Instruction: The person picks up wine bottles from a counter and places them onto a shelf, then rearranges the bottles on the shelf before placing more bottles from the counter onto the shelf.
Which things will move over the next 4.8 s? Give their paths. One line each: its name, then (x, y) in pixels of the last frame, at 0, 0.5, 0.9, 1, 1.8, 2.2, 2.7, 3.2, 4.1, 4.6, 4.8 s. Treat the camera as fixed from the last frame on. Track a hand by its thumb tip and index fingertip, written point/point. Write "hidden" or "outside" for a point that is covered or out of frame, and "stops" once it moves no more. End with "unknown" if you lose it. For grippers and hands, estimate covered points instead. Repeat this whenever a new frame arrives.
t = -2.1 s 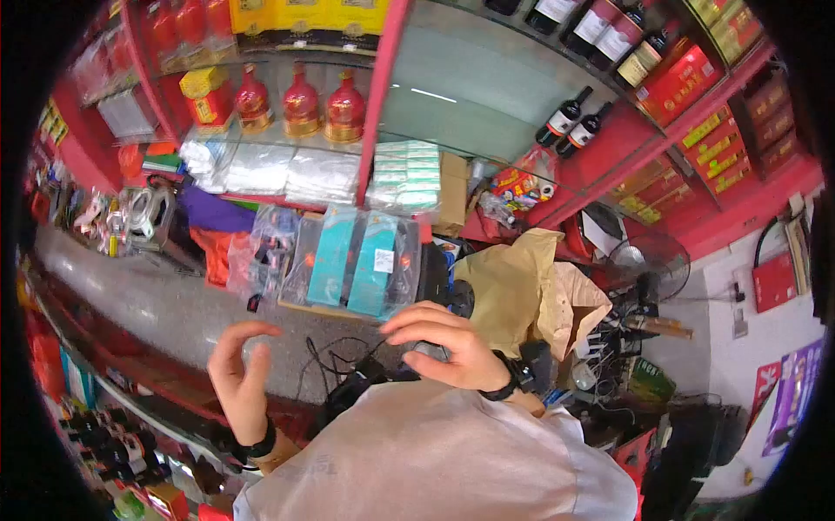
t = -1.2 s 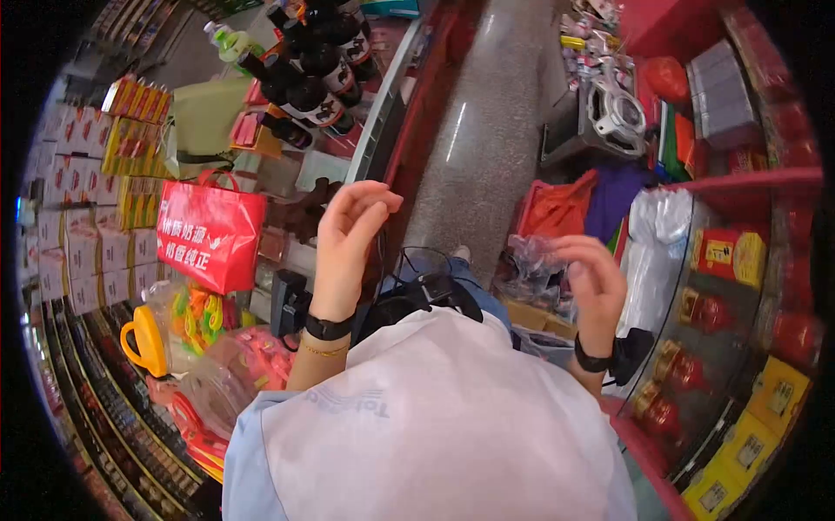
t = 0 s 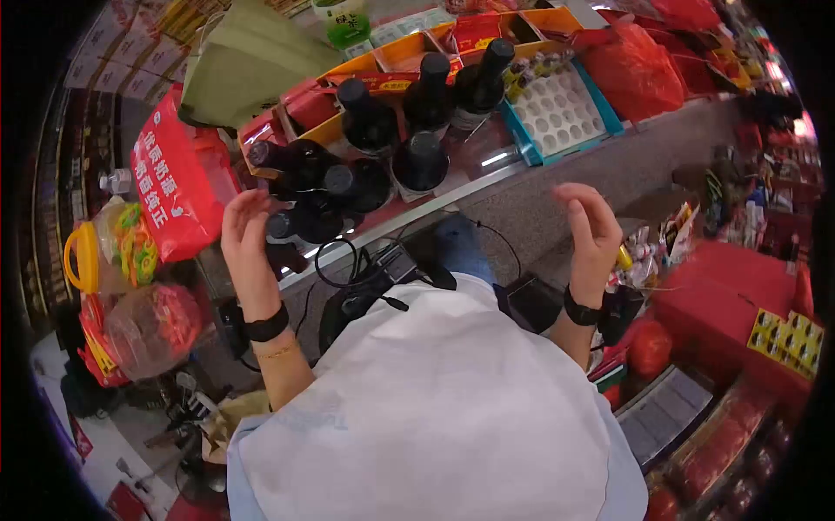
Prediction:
dark wine bottle with bull label: (480, 86) (488, 70) (479, 78) (486, 83) outside outside (216, 507) (227, 520) outside outside outside
left hand: (260, 214)/(257, 192) (266, 273)/(259, 262) (297, 316)/(291, 304) (303, 324)/(300, 312) (497, 462)/(467, 392) (378, 505)/(294, 476) (228, 486)/(231, 503) (228, 507)/(234, 517) outside outside outside
right hand: (571, 204)/(565, 195) (470, 87)/(474, 61) (459, 68)/(465, 68) (471, 71)/(473, 72) outside/(563, 518) outside (243, 519)/(200, 504) outside/(220, 517) outside (246, 520)/outside (238, 510)/(243, 510)

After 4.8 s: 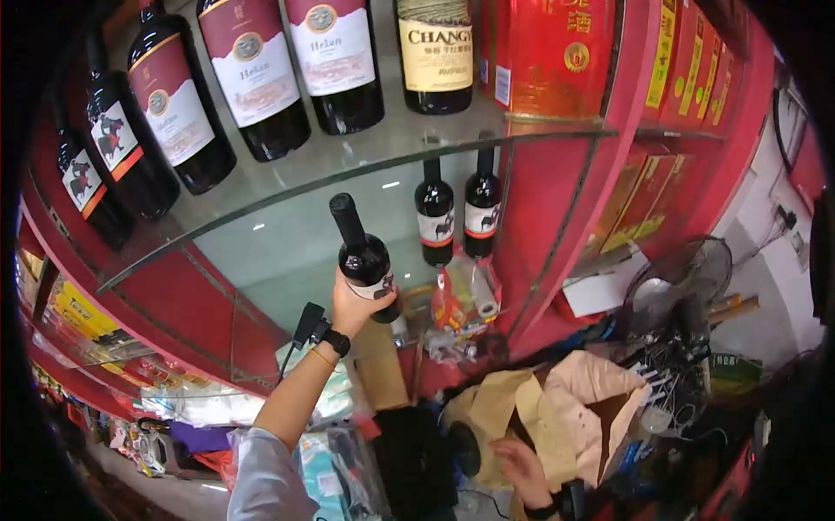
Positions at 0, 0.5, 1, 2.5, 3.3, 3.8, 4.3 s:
dark wine bottle with bull label: (367, 267) (386, 225) stops
left hand: (391, 293)/(359, 256) (411, 248)/(384, 223) (405, 241)/(380, 215) (396, 274)/(354, 250) (408, 267)/(375, 245) stops
right hand: (498, 468)/(499, 445) (543, 450)/(539, 437) (554, 441)/(549, 431) (542, 331)/(550, 309) (467, 245)/(495, 223) (477, 243)/(503, 223) (423, 254)/(456, 234)

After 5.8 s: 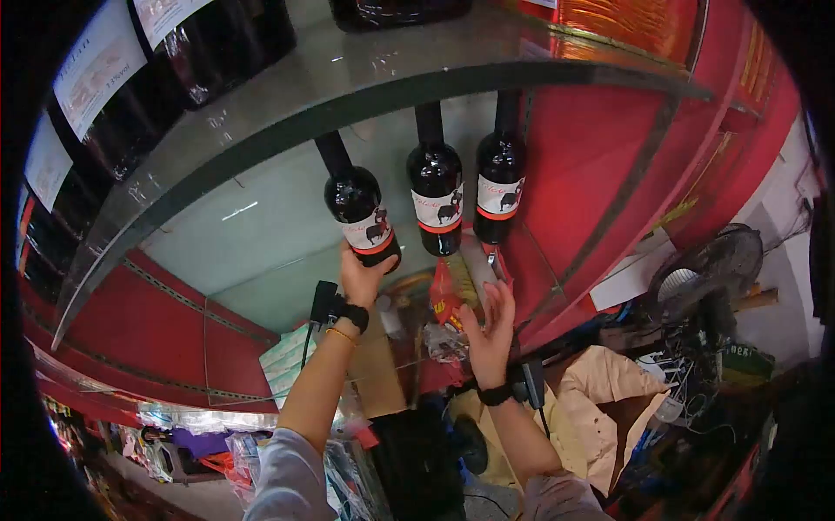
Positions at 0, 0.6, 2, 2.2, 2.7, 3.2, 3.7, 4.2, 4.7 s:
dark wine bottle with bull label: (359, 208) (366, 206) (376, 217) stops
left hand: (395, 257)/(363, 232) (399, 263)/(345, 234) unknown
right hand: (464, 310)/(498, 281) (483, 390)/(513, 360) unknown

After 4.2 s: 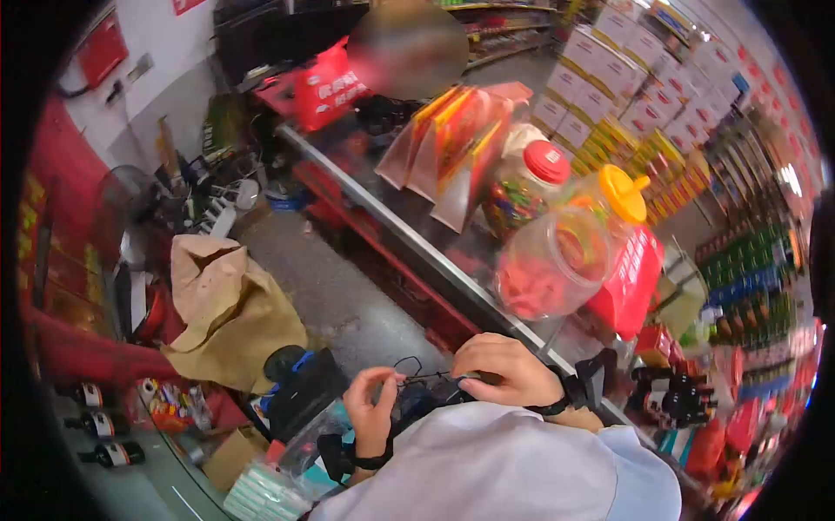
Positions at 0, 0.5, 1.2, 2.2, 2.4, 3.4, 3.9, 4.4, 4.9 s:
dark wine bottle with bull label: hidden (685, 417) (685, 417) (684, 421) (682, 421) (652, 480) (614, 498) (570, 512) outside
dark wine bottle with bull label: hidden (674, 407) (674, 407) (674, 407) (674, 407) (674, 408) (673, 417) (664, 463) (594, 446)
left hand: (391, 379)/(390, 373) (592, 382)/(593, 377) (676, 400)/(675, 396) (690, 443)/(691, 437) (686, 453)/(685, 448) (669, 484)/(656, 478) (636, 498)/(622, 493) (603, 512)/(586, 509) (537, 516)/(499, 520)
right hand: (468, 383)/(461, 375) (639, 425)/(640, 418) (691, 441)/(694, 438) (690, 417)/(694, 412) (689, 415)/(690, 414) (684, 411)/(692, 400) (686, 412)/(686, 411) (679, 464)/(684, 460) (599, 461)/(610, 455)

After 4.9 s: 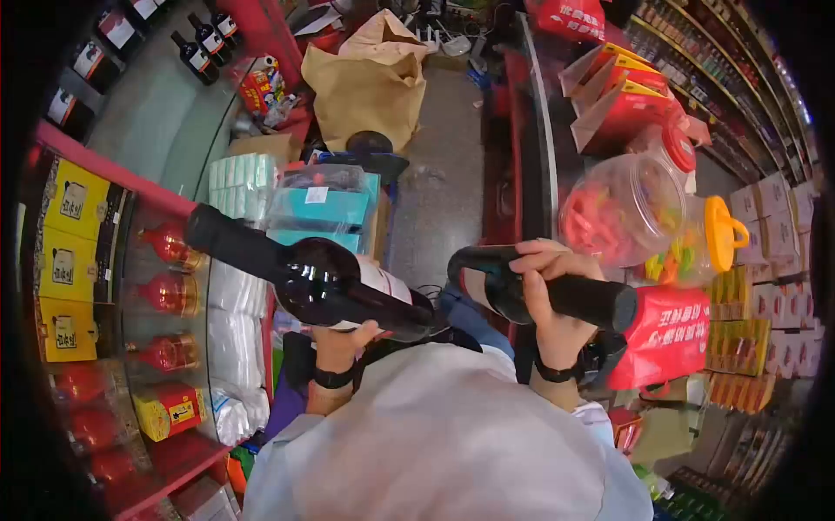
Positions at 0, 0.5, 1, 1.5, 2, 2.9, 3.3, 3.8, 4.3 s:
dark wine bottle with bull label: (326, 284) (296, 143) (254, 90) (245, 130) (226, 120) (228, 113) (229, 112) (211, 119) (193, 86)
dark wine bottle with bull label: (528, 287) (471, 108) (366, 20) (248, 18) (192, 58) (180, 80) stops
left hand: (376, 322)/(350, 280) (342, 167)/(308, 158) (297, 99)/(255, 101) (288, 124)/(256, 138) (250, 110)/(230, 139) (232, 118)/(212, 149) (232, 116)/(212, 150) (233, 109)/(210, 144) (219, 81)/(185, 106)
right hand: (523, 272)/(544, 271) (458, 74)/(469, 67) outside (227, 7)/(229, 3) (178, 53)/(177, 50) (162, 77)/(163, 75) (161, 77)/(162, 75) (188, 81)/(180, 74) (212, 104)/(206, 95)

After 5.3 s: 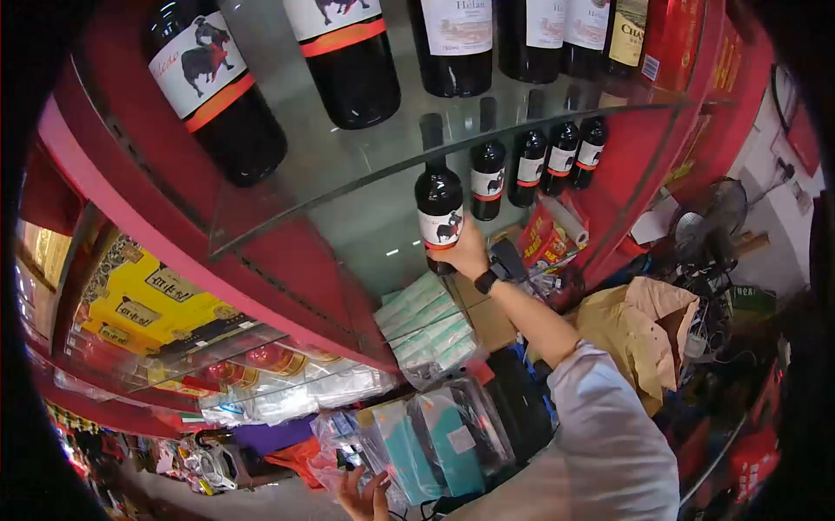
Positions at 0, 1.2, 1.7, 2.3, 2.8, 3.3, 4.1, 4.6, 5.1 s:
dark wine bottle with bull label: (440, 208) (442, 187) (434, 192) stops
left hand: (379, 488)/(344, 473) (369, 494)/(336, 481) (371, 496)/(337, 484) (381, 515)/(347, 503) outside/(446, 515) outside outside unknown
right hand: (428, 250)/(451, 216) (433, 218)/(453, 189) (428, 222)/(446, 187) (480, 285)/(499, 247) (705, 449)/(730, 424) unknown

